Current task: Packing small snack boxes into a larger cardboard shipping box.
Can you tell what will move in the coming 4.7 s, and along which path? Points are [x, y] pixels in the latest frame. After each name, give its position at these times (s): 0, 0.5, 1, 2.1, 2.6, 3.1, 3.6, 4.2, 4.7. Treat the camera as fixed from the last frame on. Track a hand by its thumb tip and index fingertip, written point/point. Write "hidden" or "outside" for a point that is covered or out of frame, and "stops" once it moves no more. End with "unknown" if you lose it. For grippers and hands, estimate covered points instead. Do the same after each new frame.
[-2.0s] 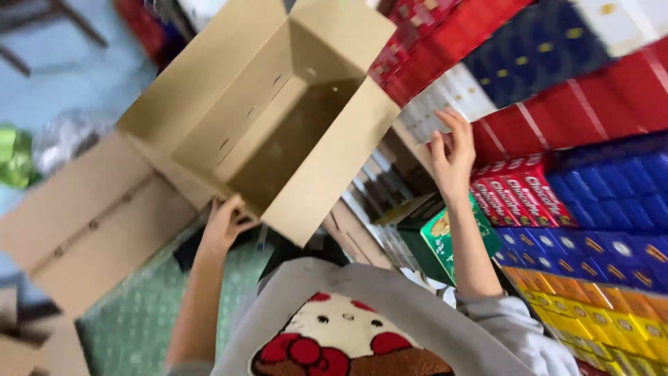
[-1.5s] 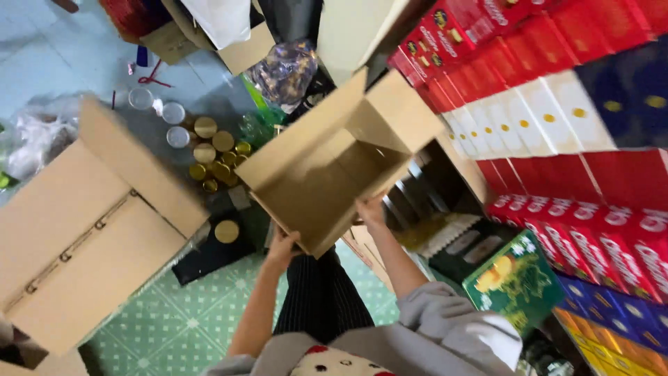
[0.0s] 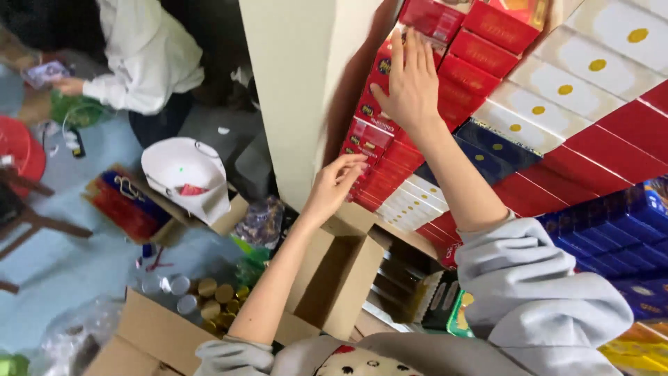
red ChocoPie snack box: [409, 47] [399, 50] [404, 56] [322, 239] [321, 235] stops
red ChocoPie snack box: [374, 92] [374, 92] [374, 92] [374, 92] [374, 92] [374, 92] [387, 66] [364, 141] [328, 236]
left hand: [358, 168]/[364, 159] [352, 105]/[360, 106] [381, 50]/[376, 39] [321, 265]/[314, 265] [323, 247]/[319, 243] [336, 185]/[334, 167] [378, 79]/[366, 72] [347, 150]/[340, 134] [317, 246]/[322, 249]
right hand: [375, 85]/[396, 30] [385, 82]/[384, 54] [386, 87]/[383, 58] [323, 249]/[328, 228] [322, 234]/[324, 233] [345, 183]/[341, 153] [373, 123]/[386, 81] [358, 183]/[396, 143] [329, 251]/[338, 229]

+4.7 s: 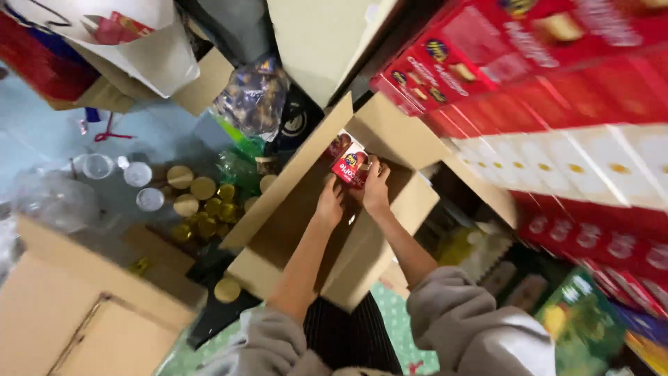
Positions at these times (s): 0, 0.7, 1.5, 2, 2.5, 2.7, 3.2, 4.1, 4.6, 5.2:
red ChocoPie snack box: [354, 165] [355, 151] stops
red ChocoPie snack box: hidden hidden hidden [402, 284] [359, 187] [377, 193] [369, 171] [331, 176] [342, 189] [342, 189]
left hand: [332, 175]/[338, 176] [394, 183]/[375, 161] outside [373, 275]/[348, 235] [348, 210]/[342, 199] [345, 214]/[342, 206] [346, 211]/[346, 205] [324, 187]/[320, 181] [424, 209]/[409, 154] outside
right hand: [349, 189]/[372, 156] [365, 208]/[378, 161] unknown

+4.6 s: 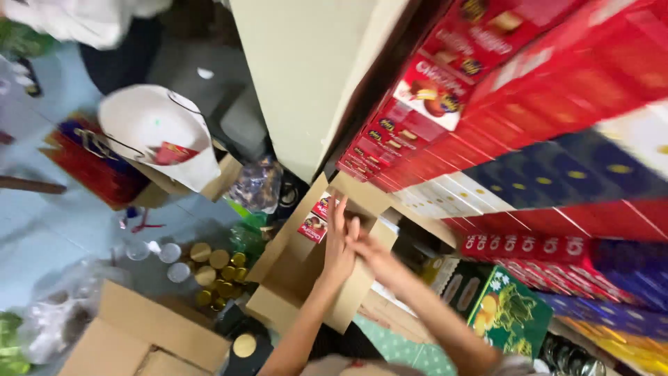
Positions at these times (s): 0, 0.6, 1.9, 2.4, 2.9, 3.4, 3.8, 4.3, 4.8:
red ChocoPie snack box: [433, 92] [430, 89] [315, 228] stops
red ChocoPie snack box: hidden hidden hidden [415, 109] [418, 108] [356, 221] [316, 234] [331, 208] [331, 202]
left hand: [349, 222]/[340, 197] [401, 98]/[393, 79] [313, 241]/[308, 235] [345, 219]/[336, 204] [396, 106]/[386, 93] [339, 231]/[326, 213] [317, 247]/[308, 241] [330, 221]/[321, 216] [339, 195]/[333, 185]
right hand: [347, 236]/[344, 223] [412, 165]/[452, 131] [313, 239]/[328, 224] [343, 231]/[340, 208] [404, 159]/[430, 140] [373, 235]/[379, 223] [323, 237]/[328, 234] [338, 215]/[339, 214] [370, 203]/[380, 188]

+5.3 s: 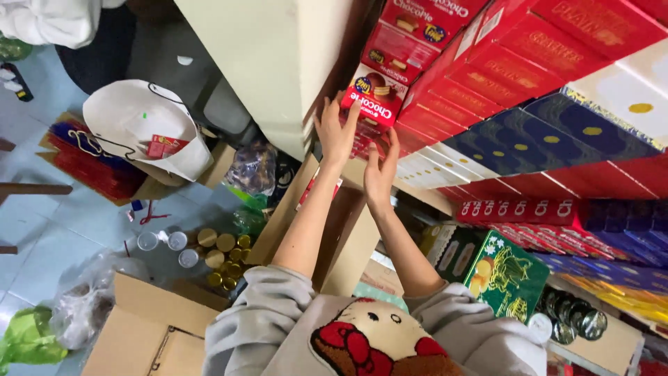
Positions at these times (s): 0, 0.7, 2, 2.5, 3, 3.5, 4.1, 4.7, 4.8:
red ChocoPie snack box: [375, 96] [317, 224] [305, 201] stops
red ChocoPie snack box: hidden [387, 101] [365, 110] [328, 214] [303, 229] [293, 219] stops
red ChocoPie snack box: hidden hidden hidden [361, 114] [361, 114] [361, 114] [360, 116] [302, 231] [300, 237]
left hand: [358, 104]/[343, 89] [310, 231]/[302, 230] [346, 114]/[337, 101] [308, 220]/[301, 212] [300, 229]/[294, 230] [309, 226]/[315, 225] [346, 120]/[333, 110] [292, 240]/[282, 235] [291, 244]/[281, 246]
right hand: [374, 145]/[392, 126] [326, 231]/[333, 224] [364, 152]/[377, 138] [336, 222]/[336, 216] [302, 231]/[301, 231] [310, 225]/[307, 221] [365, 149]/[372, 136] [317, 232]/[315, 230] [310, 238]/[309, 237]

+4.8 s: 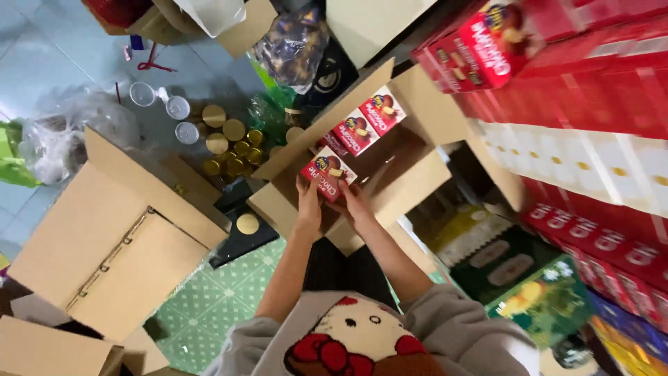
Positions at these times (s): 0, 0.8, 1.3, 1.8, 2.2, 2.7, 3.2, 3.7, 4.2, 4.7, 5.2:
red ChocoPie snack box: [329, 172] [333, 148] [326, 147] [326, 147] [326, 147] hidden hidden hidden hidden hidden hidden
red ChocoPie snack box: [501, 37] [501, 37] [500, 42] [480, 67] [342, 172] [331, 154] stops
red ChocoPie snack box: hidden hidden hidden hidden [479, 49] [479, 49] [479, 49] [478, 52] [341, 191] [304, 181] [306, 172]
left hand: [315, 176]/[300, 170] [334, 153]/[333, 143] [474, 45]/[455, 14] [446, 72]/[439, 39] [330, 184]/[323, 166] [330, 164]/[318, 160] [405, 83]/[403, 77] [459, 38]/[451, 24] [317, 186]/[315, 168] [314, 197]/[308, 191] [307, 179]/[299, 180]
right hand: [342, 179]/[339, 175] [363, 164]/[368, 157] [478, 105]/[493, 89] [445, 136]/[464, 116] [352, 179]/[353, 173] [342, 158]/[345, 152] [453, 128]/[463, 115] [453, 99]/[469, 92] [360, 200]/[361, 190] [316, 183]/[312, 181] [304, 167]/[300, 166]

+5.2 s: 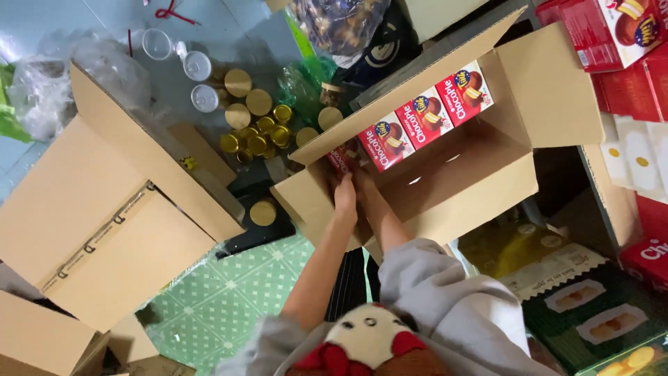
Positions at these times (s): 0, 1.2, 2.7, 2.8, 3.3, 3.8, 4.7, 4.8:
red ChocoPie snack box: [635, 23] [625, 30] hidden hidden hidden hidden [369, 144] [369, 144]
left hand: [348, 169]/[336, 168] [590, 23]/[570, 4] [575, 29]/outside [585, 17]/outside [591, 3]/outside outside [586, 19]/[535, 2] [595, 15]/outside
right hand: [347, 153]/[340, 150] [621, 95]/[596, 86] [583, 88]/[580, 77] [580, 83]/[574, 77] [572, 65]/[576, 65] [548, 78]/[559, 72] [567, 77]/[578, 74] [567, 74]/[575, 75]

